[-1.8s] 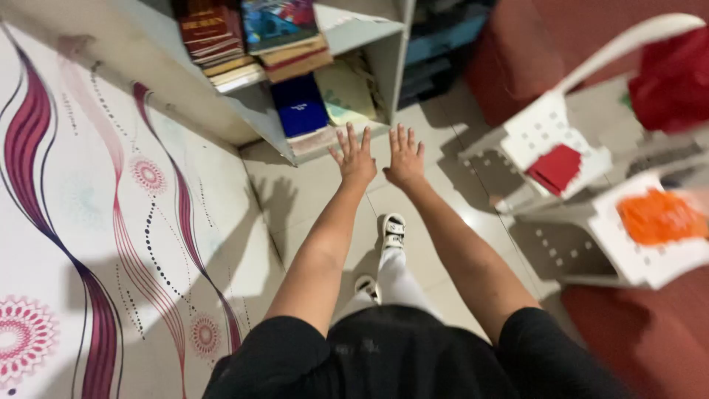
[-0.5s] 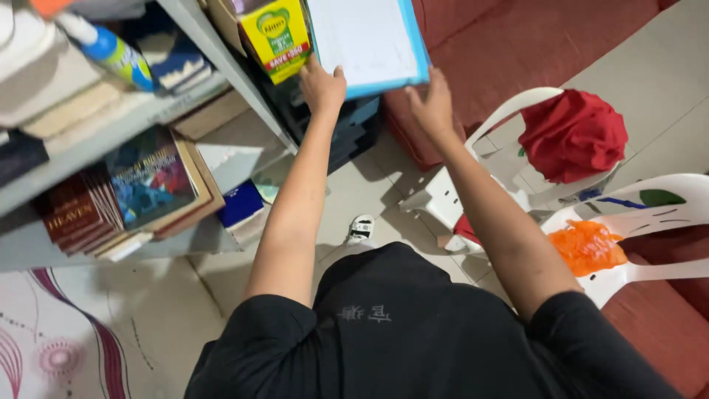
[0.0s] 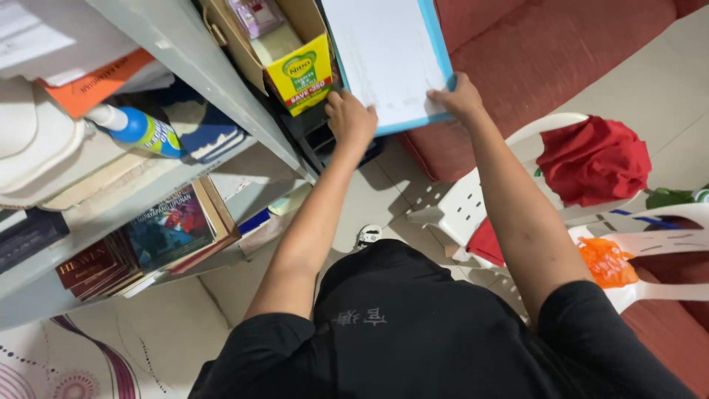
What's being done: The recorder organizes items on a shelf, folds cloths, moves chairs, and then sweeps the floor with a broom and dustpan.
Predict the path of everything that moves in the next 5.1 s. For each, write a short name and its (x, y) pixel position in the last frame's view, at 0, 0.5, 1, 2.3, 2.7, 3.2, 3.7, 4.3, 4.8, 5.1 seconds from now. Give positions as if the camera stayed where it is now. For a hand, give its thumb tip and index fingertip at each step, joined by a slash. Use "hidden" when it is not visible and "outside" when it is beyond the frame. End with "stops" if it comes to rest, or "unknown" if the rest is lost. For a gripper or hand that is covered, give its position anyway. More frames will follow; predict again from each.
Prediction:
blue folder with white paper: (388, 58) (391, 62) (404, 64) (427, 294) (333, 320) (266, 269) (260, 229) (235, 204) (243, 225) (243, 225)
left hand: (373, 108)/(346, 96) (370, 95)/(355, 95) (380, 93)/(367, 71) (393, 307)/(372, 280) (319, 334)/(303, 312) (271, 281)/(258, 274) (266, 240)/(260, 241) (251, 229)/(235, 218) (252, 248)/(241, 231) (249, 268)/(238, 249)
right hand: (430, 92)/(458, 74) (434, 96)/(461, 82) (442, 99)/(463, 88) (454, 327)/(465, 289) (370, 335)/(378, 301) (305, 283)/(314, 257) (293, 231)/(298, 220) (271, 207)/(276, 196) (265, 238)/(264, 218) (258, 269)/(257, 244)

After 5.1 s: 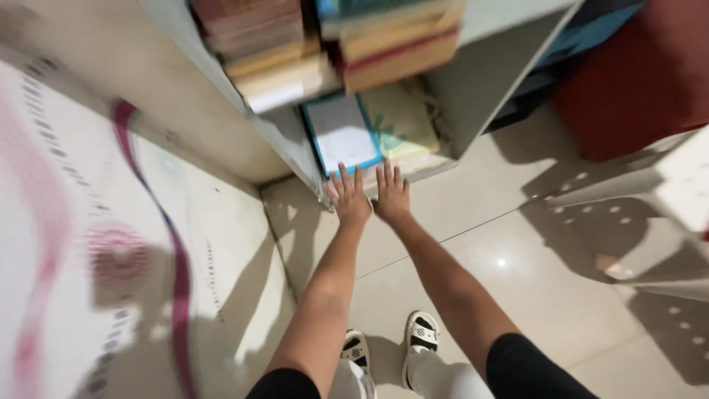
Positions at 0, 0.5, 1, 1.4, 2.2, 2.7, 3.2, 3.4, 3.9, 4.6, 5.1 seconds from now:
left hand: (359, 198)/(356, 166) (438, 229)/(437, 171) outside outside outside outside outside outside outside outside outside
right hand: (371, 202)/(382, 165) (439, 233)/(459, 174) outside outside outside outside outside outside outside outside outside

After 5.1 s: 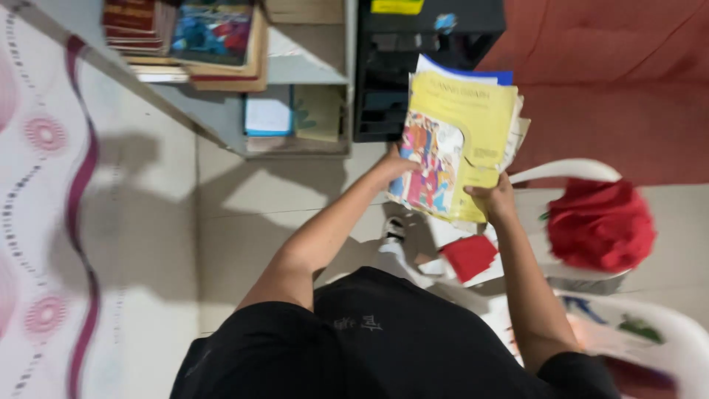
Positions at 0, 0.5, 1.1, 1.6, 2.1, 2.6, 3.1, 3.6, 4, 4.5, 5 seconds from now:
stack of papers with yellow illustrated cover: (459, 142) (311, 233) (295, 189) (303, 158) (322, 128) (326, 111) (324, 119) stops
left hand: (422, 166)/(408, 142) (289, 257)/(291, 236) (276, 214)/(277, 198) (292, 178)/(289, 165) (311, 144)/(305, 128) (314, 130)/(309, 122) (316, 136)/(306, 121) (310, 148)/(298, 129) (302, 171)/(288, 148) (295, 207)/(281, 176) (321, 260)/(313, 222)
right hand: (468, 189)/(482, 165) (331, 263)/(343, 244) (323, 225)/(328, 197) (326, 181)/(330, 166) (341, 149)/(345, 136) (335, 138)/(343, 130) (326, 145)/(338, 130) (309, 155)/(325, 136) (300, 174)/(315, 156) (292, 211)/(314, 189) (318, 261)/(340, 239)

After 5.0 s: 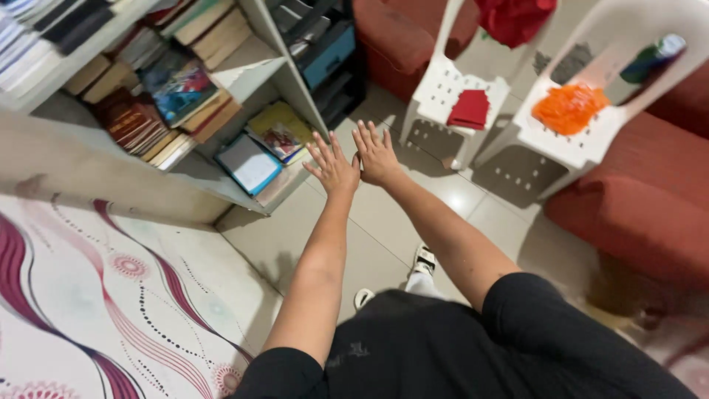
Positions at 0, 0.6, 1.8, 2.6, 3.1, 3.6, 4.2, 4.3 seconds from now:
small folded red cloth: (469, 109) (469, 109) (469, 109) (477, 106) (486, 110) (456, 98) (492, 130) (482, 111)
left hand: (359, 155)/(330, 131) (451, 133)/(437, 99) (441, 75)/(443, 52) (440, 68)/(445, 47) (423, 114)/(422, 103) (421, 118)/(423, 103) (441, 109)/(443, 94) (445, 106)/(448, 91)
right hand: (358, 158)/(356, 128) (449, 136)/(455, 105) (441, 103)/(464, 91) (455, 105)/(473, 95) (473, 109)/(477, 107) (442, 92)/(450, 86) (483, 128)/(493, 123) (473, 115)/(479, 105)

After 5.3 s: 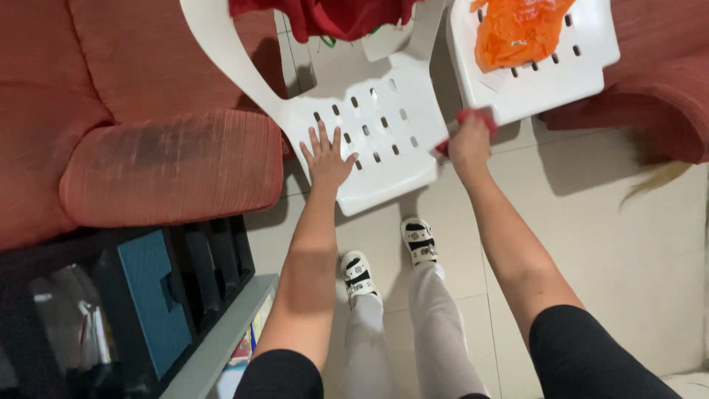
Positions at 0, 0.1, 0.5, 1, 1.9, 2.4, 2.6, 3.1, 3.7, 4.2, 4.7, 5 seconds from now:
small folded red cloth: (468, 127) (448, 108) (458, 129) (426, 130) outside outside outside outside outside (440, 7) (391, 112) (391, 112)
large crumpled red cloth: (332, 17) (332, 17) (332, 17) (332, 17) (332, 17) (332, 17) (332, 17) outside outside (420, 112) (371, 149) (371, 149)
bundle of green ribbons: hidden hidden hidden hidden hidden hidden hidden outside outside outside outside (336, 104)
left hand: (357, 152)/(337, 127) (364, 156)/(337, 127) (380, 184)/(346, 167) (383, 180)/(348, 164) outside outside outside outside outside outside (373, 26)/outside outside
right hand: (458, 133)/(463, 118) (440, 121)/(436, 106) (451, 140)/(455, 132) (411, 150)/(413, 126) outside outside outside outside outside (447, 70)/(448, 48) outside (353, 30)/outside

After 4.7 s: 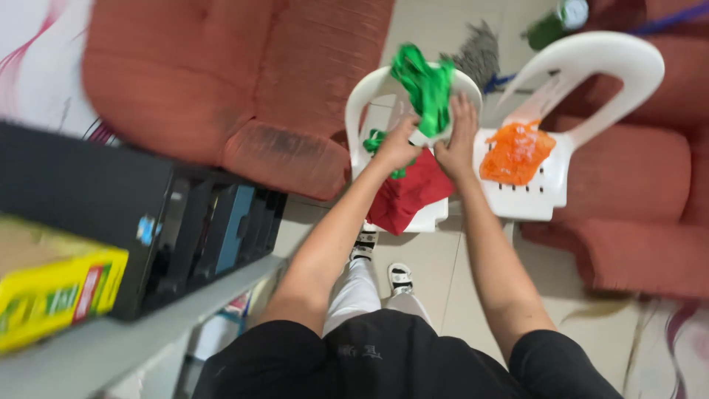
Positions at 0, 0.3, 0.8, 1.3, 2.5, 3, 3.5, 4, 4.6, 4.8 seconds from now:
bundle of green ribbons: (421, 94) (401, 175) (358, 209) (114, 280) outside outside outside hidden hidden hidden
white plastic chair: (401, 186) (401, 186) (401, 186) (401, 186) (401, 186) (401, 186) (401, 186) (401, 186) (405, 203) (405, 205)
left hand: (425, 146)/(422, 121) (403, 134)/(392, 116) (320, 146)/(307, 132) (65, 269)/(39, 258) (51, 339)/(33, 337) outside (44, 218)/(53, 185) (435, 135)/(426, 125) (405, 124)/(394, 83) (395, 126)/(381, 92)
right hand: (440, 134)/(456, 97) (419, 162)/(409, 112) (357, 227)/(346, 169) (144, 268)/(103, 232) outside outside (34, 209)/(44, 222) (459, 139)/(436, 139) (465, 127)/(483, 91) (476, 127)/(484, 96)

